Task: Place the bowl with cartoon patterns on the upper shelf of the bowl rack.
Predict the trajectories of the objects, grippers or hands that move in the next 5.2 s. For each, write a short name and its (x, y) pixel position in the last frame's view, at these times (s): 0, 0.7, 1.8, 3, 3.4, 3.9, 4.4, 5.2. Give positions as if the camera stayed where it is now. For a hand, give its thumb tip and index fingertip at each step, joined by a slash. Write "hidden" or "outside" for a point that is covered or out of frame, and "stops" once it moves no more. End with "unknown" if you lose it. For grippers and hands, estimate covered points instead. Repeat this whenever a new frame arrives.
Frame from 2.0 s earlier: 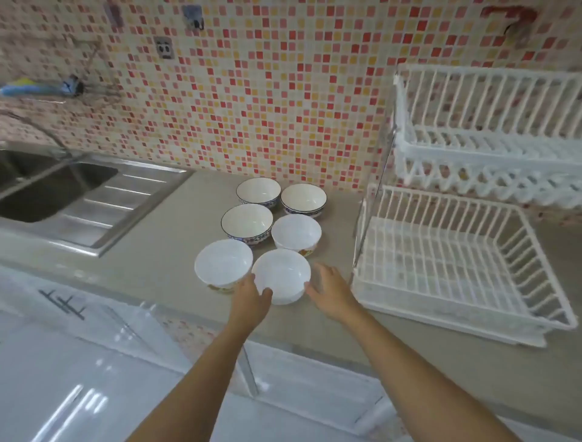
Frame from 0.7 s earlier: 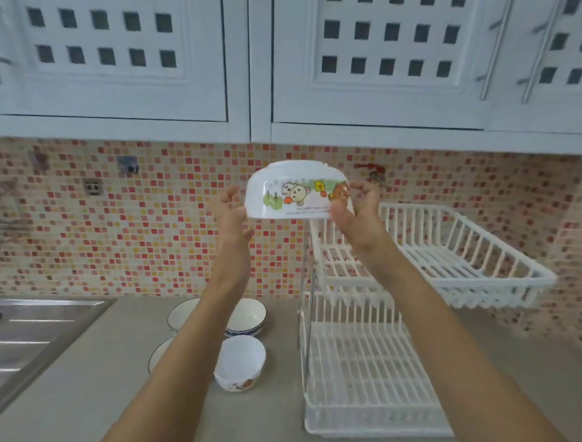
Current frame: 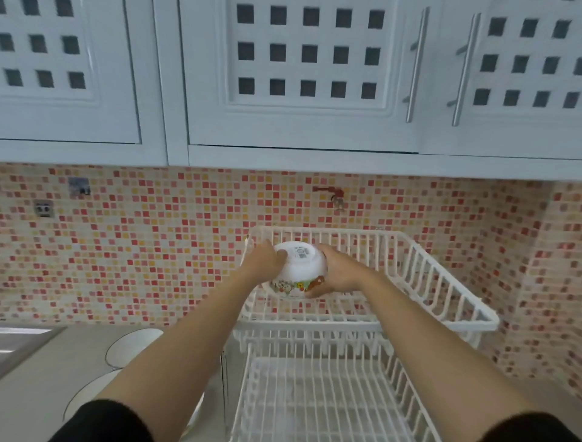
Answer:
white bowl with green cartoon band: (296, 269) (296, 278) (282, 284) (282, 284) (282, 284) (282, 284) (282, 284) hidden
white bowl with cartoon bears: outside outside outside (62, 268) (198, 197) (294, 234) (296, 265) (304, 270)
left hand: (280, 248)/(268, 246) (288, 260)/(272, 261) (21, 392)/(4, 389) outside (137, 204)/(152, 197) (292, 238)/(270, 222) (298, 280)/(274, 249) (202, 216)/(186, 200)
right hand: (302, 296)/(307, 248) (299, 302)/(311, 261) (71, 381)/(110, 350) (82, 248)/(112, 251) (195, 221)/(233, 192) (300, 242)/(318, 216) (303, 283)/(314, 246) (220, 235)/(237, 206)

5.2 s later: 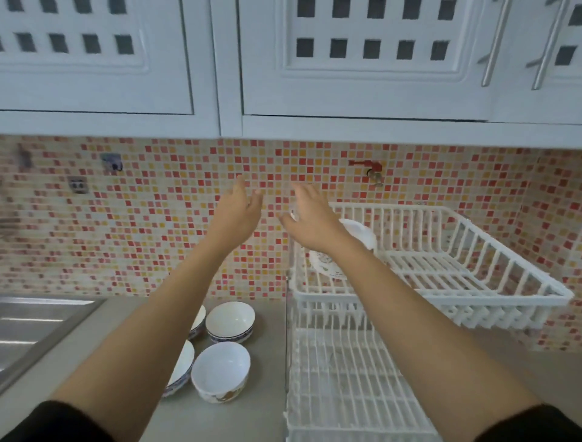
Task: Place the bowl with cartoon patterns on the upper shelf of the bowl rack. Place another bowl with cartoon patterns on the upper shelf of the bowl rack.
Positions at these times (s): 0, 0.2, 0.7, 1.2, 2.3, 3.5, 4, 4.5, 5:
white bowl with cartoon bears: (221, 371) (221, 371) (221, 371) (225, 374) (203, 398) (349, 242) (346, 251) stops
left hand: (261, 188)/(240, 172) (198, 222)/(184, 212) (176, 353)/(168, 356) (197, 385)/(191, 396) (158, 395)/(155, 402) (327, 209)/(329, 215) (340, 220)/(332, 220) (287, 220)/(299, 209) (123, 315)/(135, 303)
right hand: (280, 208)/(292, 178) (217, 233)/(234, 207) (221, 337)/(247, 325) (237, 363)/(256, 356) (207, 397)/(216, 390) (364, 281)/(386, 208) (363, 282)/(374, 223) (346, 239)/(370, 200) (164, 293)/(195, 256)

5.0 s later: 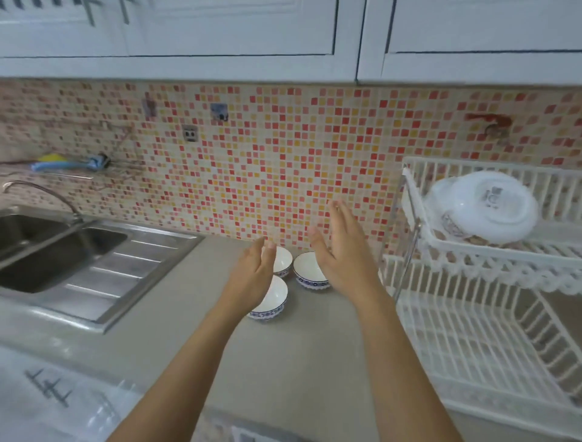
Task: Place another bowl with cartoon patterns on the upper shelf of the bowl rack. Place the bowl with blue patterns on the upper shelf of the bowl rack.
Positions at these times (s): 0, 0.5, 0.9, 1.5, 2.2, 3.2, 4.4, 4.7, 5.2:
blue floral patterned bowl: (270, 298) (270, 298) (259, 296) (262, 301) (285, 222) outside outside (579, 225) (580, 225)
left hand: (270, 241)/(270, 234) (245, 293)/(240, 301) (245, 294)/(226, 292) (232, 308)/(231, 299) (244, 224)/(239, 210) outside outside/(566, 181) outside/(553, 187) outside/(551, 186)
right hand: (312, 225)/(330, 197) (274, 291)/(292, 273) (269, 290)/(289, 280) (289, 304)/(291, 288) (333, 225)/(334, 190) outside outside outside/(573, 196) outside/(576, 193)

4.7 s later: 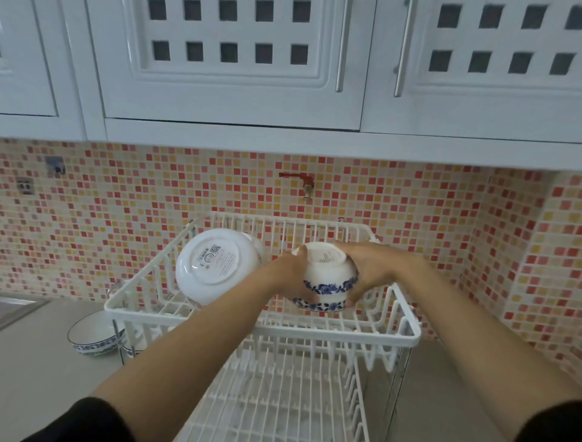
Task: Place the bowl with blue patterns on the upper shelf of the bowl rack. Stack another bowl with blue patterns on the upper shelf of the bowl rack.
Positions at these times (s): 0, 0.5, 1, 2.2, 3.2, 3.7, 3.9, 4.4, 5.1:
blue floral patterned bowl: (325, 276) (326, 277) (313, 291) stops
blue geometric patterned bowl: (144, 339) (144, 339) (144, 339) (144, 339) (133, 355) (15, 347) outside outside (310, 216)
left hand: (320, 298)/(306, 241) (316, 302)/(303, 239) (250, 242)/(261, 209) (73, 346)/(78, 346) (98, 372)/(104, 364) outside outside outside (303, 234)/(298, 182)
right hand: (345, 311)/(324, 249) (345, 311)/(330, 245) (309, 250)/(304, 211) (139, 323)/(165, 310) (142, 377)/(160, 371) (33, 316)/(68, 325) (10, 302)/(28, 306) outside (314, 257)/(340, 190)

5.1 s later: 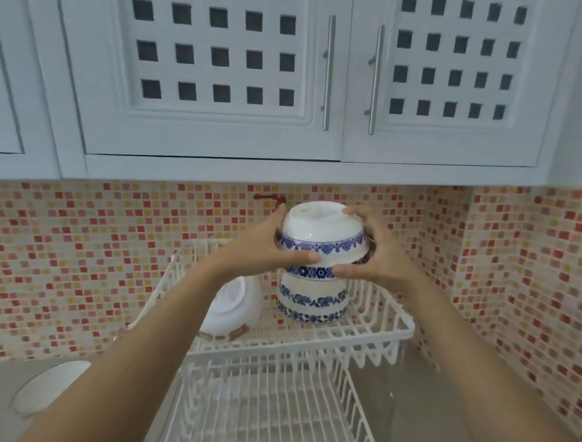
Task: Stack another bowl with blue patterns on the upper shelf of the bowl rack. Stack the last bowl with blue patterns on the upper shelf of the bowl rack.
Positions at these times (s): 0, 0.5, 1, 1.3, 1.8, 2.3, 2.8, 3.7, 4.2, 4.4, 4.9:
blue geometric patterned bowl: (323, 239) (321, 266) (317, 279) (317, 279) (306, 283) stops
blue floral patterned bowl: (50, 387) (50, 387) (50, 387) (50, 387) (50, 387) (50, 387) (50, 387) (51, 396) outside outside outside
left hand: (324, 255)/(298, 208) (331, 282)/(307, 244) (323, 293)/(300, 255) (323, 287)/(294, 248) (199, 250)/(197, 216) outside outside (20, 422)/(14, 416) outside outside outside
right hand: (330, 273)/(340, 214) (333, 298)/(324, 236) (336, 309)/(317, 259) (337, 307)/(326, 251) (232, 262)/(243, 225) outside/(9, 303) (43, 394)/(68, 377) (85, 391)/(102, 363) (45, 406)/(62, 371) outside/(37, 367) outside/(9, 266)

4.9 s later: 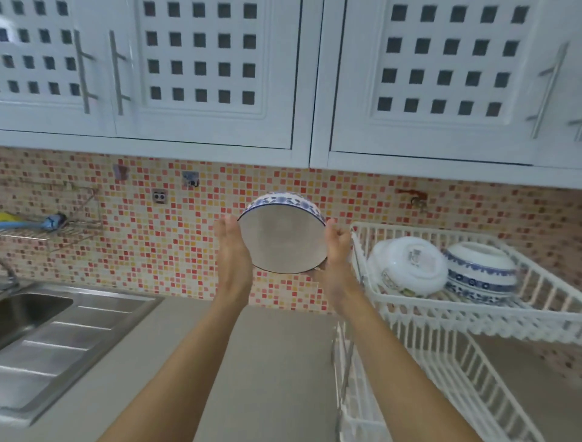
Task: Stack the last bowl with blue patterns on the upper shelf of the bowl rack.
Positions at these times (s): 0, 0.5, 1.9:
blue floral patterned bowl: (283, 233) (504, 191) (508, 269)
left hand: (235, 208)/(242, 211) (469, 179)/(467, 174) (510, 302)/(481, 237)
right hand: (330, 216)/(323, 222) (561, 196)/(532, 170) (522, 309)/(516, 239)

